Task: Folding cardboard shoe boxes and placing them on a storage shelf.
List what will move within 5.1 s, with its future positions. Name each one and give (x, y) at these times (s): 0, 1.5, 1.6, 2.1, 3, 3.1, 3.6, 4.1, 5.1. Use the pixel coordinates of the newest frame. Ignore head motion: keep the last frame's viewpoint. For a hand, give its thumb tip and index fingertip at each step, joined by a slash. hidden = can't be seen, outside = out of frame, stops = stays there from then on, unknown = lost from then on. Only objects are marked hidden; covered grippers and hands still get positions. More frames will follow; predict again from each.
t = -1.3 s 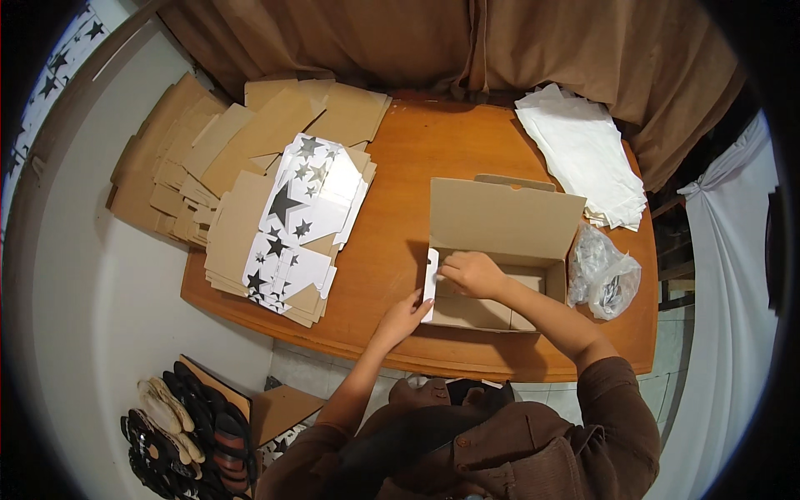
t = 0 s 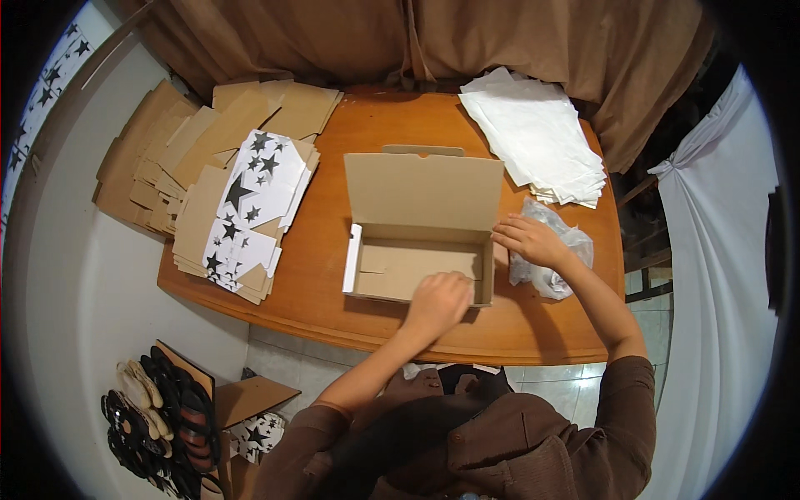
star-patterned cardboard shoe box: (421, 244) (418, 244) (421, 245) (423, 245) (421, 242) (419, 243) (428, 238) (429, 222) (429, 222)
left hand: (466, 290)/(465, 279) (489, 294)/(470, 283) (471, 300)/(453, 275) (357, 303)/(359, 288) (355, 293)/(359, 288) (354, 292)/(353, 289) (357, 293)/(358, 287) (491, 238)/(495, 225) (538, 184)/(541, 167)
right hand: (510, 244)/(497, 236) (492, 247)/(479, 243) (498, 260)/(482, 243) (488, 311)/(484, 296) (492, 310)/(488, 303) (490, 311)/(486, 301) (498, 303)/(484, 297) (513, 230)/(509, 215) (560, 167)/(558, 163)

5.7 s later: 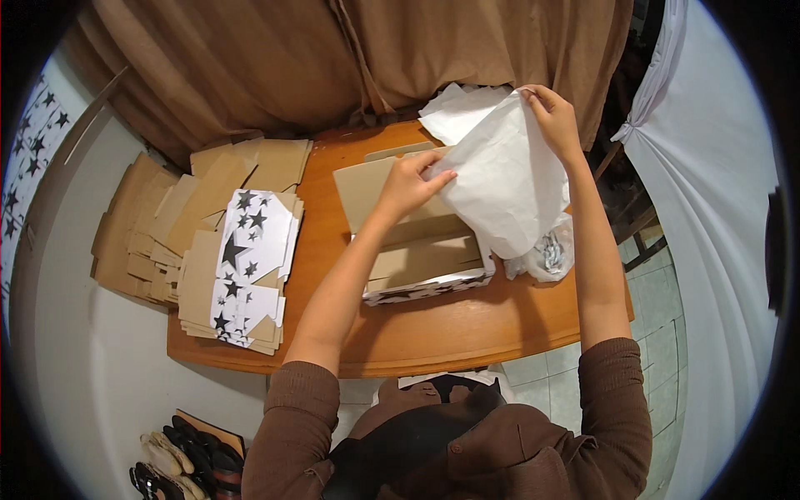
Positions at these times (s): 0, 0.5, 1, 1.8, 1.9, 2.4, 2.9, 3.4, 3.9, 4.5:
white tissue paper sheet: (506, 175) (428, 173) (413, 228) (420, 236) (427, 243) (423, 248) (417, 253) (423, 270) (427, 273) (428, 264)
left hand: (453, 176)/(443, 162) (334, 187)/(330, 178) (352, 286)/(357, 281) (316, 207)/(317, 207) (328, 213)/(328, 214) (372, 236)/(359, 216) (419, 276)/(410, 236) (417, 288)/(415, 252) (390, 298)/(398, 256) (407, 284)/(401, 267)
right hand: (528, 95)/(524, 89) (504, 95)/(502, 97) (516, 252)/(510, 250) (507, 162)/(502, 157) (501, 176)/(495, 170) (478, 198)/(472, 176) (432, 269)/(413, 249) (434, 290)/(417, 266) (484, 279)/(444, 256) (459, 262)/(448, 257)

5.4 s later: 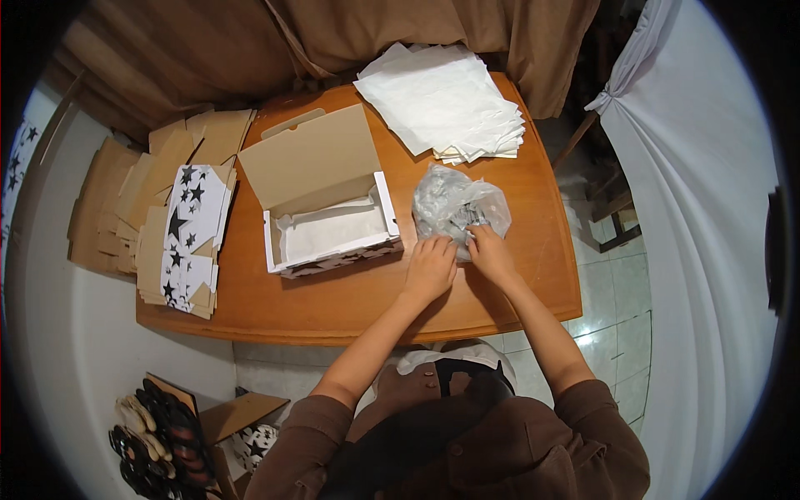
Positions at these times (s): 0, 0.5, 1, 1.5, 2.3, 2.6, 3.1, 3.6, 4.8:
small white silica gel packet: hidden (475, 225) (411, 232) (307, 239) stops
left hand: (453, 262)/(454, 245) (455, 268)/(455, 248) (389, 261)/(382, 241) (270, 269)/(266, 261) (290, 258)/(290, 259) (287, 253)/(293, 258) (297, 260)/(297, 264) (281, 259)/(281, 265) (392, 268)/(391, 256)
right hand: (470, 240)/(469, 229) (474, 232)/(471, 222) (416, 230)/(412, 220) (321, 216)/(320, 204) (303, 273)/(302, 263) (302, 272)/(297, 264) (302, 275)/(294, 268) (375, 281)/(360, 258) (420, 263)/(403, 257)

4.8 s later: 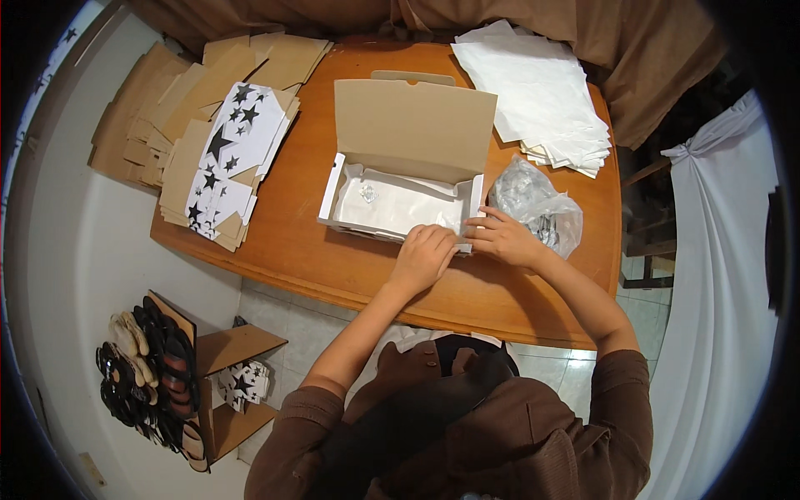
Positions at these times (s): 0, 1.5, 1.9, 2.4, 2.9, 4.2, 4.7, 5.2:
star-patterned cardboard shoe box: (406, 179) (403, 176) (391, 181) (387, 182) (390, 181) (367, 201) (387, 200) (388, 197)
left hand: (454, 250)/(457, 239) (335, 229)/(346, 228) (327, 237)/(336, 232) (362, 242)/(365, 232) (367, 239)/(371, 213) (331, 170)/(324, 139) (348, 210)/(365, 197) (353, 228)/(366, 205)
right hand: (480, 252)/(466, 242) (477, 251)/(476, 243) (465, 265)/(460, 247) (403, 264)/(399, 253) (385, 244)/(379, 232) (404, 168)/(403, 160) (404, 236)/(395, 207) (406, 241)/(403, 214)

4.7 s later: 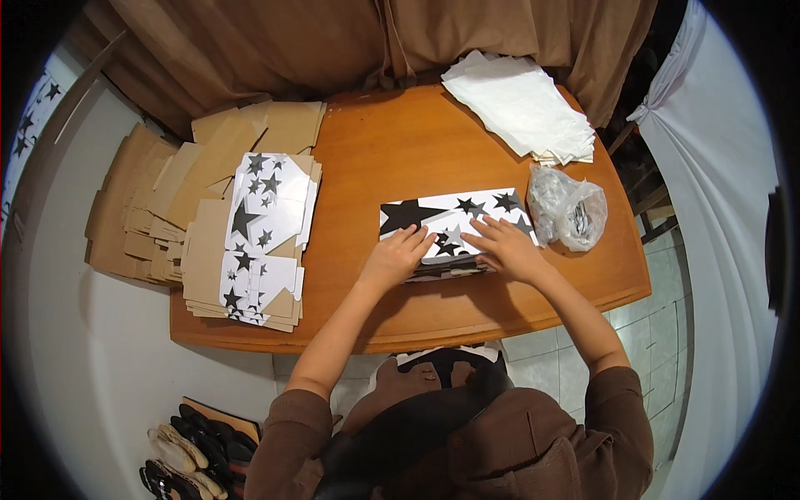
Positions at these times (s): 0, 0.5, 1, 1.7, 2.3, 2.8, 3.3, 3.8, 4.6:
left hand: (417, 253)/(432, 235) (426, 268)/(434, 243) (427, 264)/(435, 242) (428, 262)/(438, 231) (425, 263)/(438, 243) (424, 265)/(430, 251) (425, 266)/(426, 255) (425, 263)/(426, 256) (426, 257)/(425, 249)
right hand: (478, 260)/(464, 236) (480, 264)/(470, 241) (480, 261)/(469, 243) (477, 255)/(465, 231) (480, 256)/(467, 240) (480, 256)/(472, 241) (485, 264)/(484, 252) (485, 262)/(482, 255) (482, 258)/(481, 248)

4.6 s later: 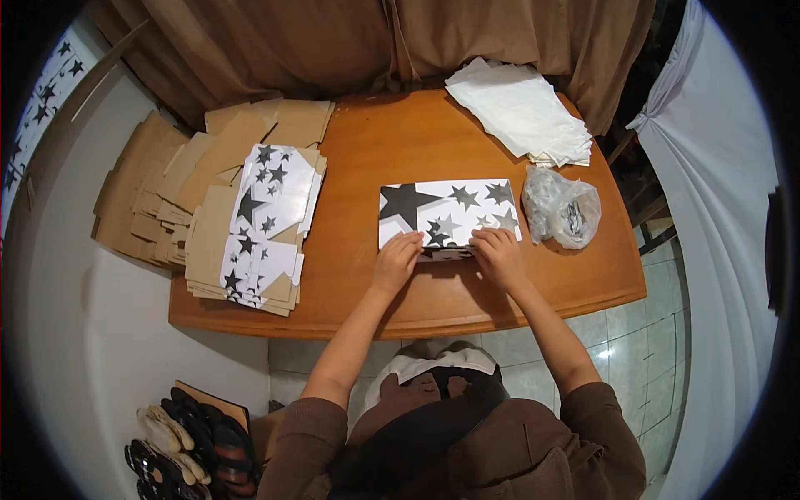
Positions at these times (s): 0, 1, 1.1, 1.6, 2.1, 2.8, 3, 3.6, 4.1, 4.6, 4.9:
left hand: (420, 248)/(420, 240) (415, 258)/(417, 244) (413, 261)/(417, 248) (420, 268)/(422, 254) (417, 258)/(413, 251) (415, 255)/(413, 250) (425, 259)/(425, 247) (445, 259)/(440, 256) (441, 261)/(441, 254) (451, 251)/(446, 232) (452, 248)/(446, 231)
right hand: (475, 251)/(474, 241) (438, 258)/(434, 243) (434, 265)/(432, 247) (453, 248)/(444, 231) (435, 261)/(431, 251) (437, 255)/(429, 244) (445, 257)/(437, 247) (467, 266)/(457, 255) (461, 264)/(457, 252) (477, 219)/(475, 206) (480, 189)/(481, 176)

